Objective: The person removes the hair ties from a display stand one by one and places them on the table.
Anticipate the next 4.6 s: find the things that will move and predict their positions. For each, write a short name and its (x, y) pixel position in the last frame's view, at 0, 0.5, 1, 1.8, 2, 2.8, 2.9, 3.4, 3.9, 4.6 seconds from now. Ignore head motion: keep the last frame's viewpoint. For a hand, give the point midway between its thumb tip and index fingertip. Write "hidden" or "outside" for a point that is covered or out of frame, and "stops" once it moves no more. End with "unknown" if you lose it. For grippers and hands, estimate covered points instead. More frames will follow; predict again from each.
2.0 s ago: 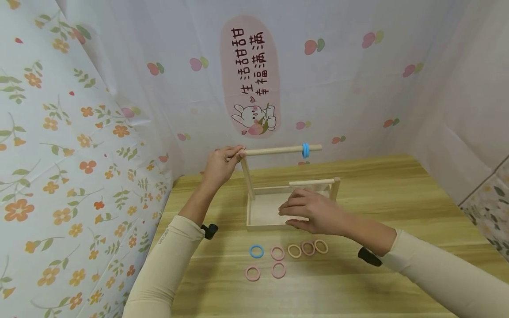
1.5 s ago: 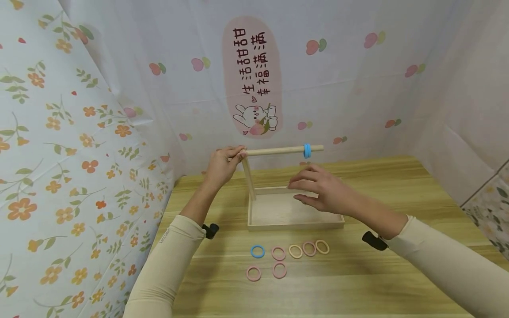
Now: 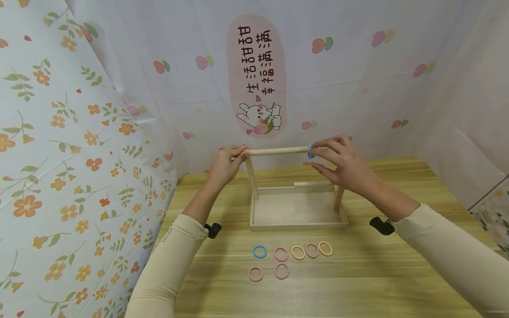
blue hair tie: (313, 151) (313, 150) (313, 151) (319, 150) (321, 149) (329, 150) (330, 149) (335, 151) (337, 152) (332, 152)
right hand: (311, 159) (317, 153) (314, 151) (321, 150) (323, 149) (331, 150) (332, 150) (336, 152) stops

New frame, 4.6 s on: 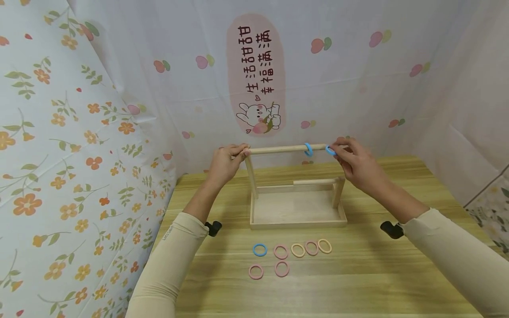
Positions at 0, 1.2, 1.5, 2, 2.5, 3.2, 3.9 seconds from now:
blue hair tie: (331, 151) (324, 165) (320, 171) (316, 180) (314, 190) (310, 202) (308, 220)
right hand: (336, 152) (329, 174) (325, 179) (326, 186) (320, 194) (318, 208) (314, 225)

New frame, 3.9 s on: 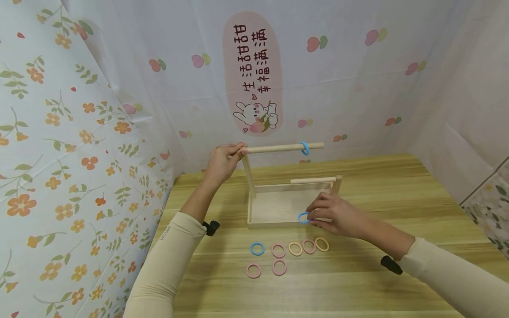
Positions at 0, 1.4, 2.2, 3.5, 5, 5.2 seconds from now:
blue hair tie: (305, 218) (298, 245) (297, 259) (299, 264) stops
right hand: (311, 224) (306, 252) (302, 263) (302, 272) (303, 260) (304, 248)

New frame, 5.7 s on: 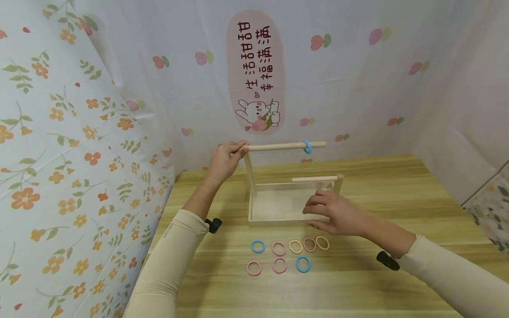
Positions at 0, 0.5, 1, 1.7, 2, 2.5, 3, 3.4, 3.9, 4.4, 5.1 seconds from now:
blue hair tie: (308, 147) (308, 147) (308, 147) (307, 148) (307, 149) (308, 148) (312, 146) (319, 145) (328, 146) (330, 148) (328, 162)
right hand: (307, 220) (313, 187) (315, 163) (309, 149) (306, 148) (307, 149) (311, 146) (319, 145) (328, 146) (332, 151) (332, 167)

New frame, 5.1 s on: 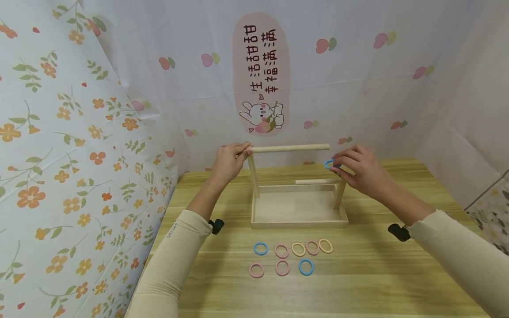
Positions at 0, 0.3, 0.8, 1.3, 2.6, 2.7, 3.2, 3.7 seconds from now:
blue hair tie: (332, 164) (331, 170) (330, 184) (327, 198) (326, 227) (326, 229) (326, 238) (327, 247)
right hand: (336, 170) (337, 178) (336, 192) (333, 206) (332, 236) (332, 238) (333, 247) (329, 257)

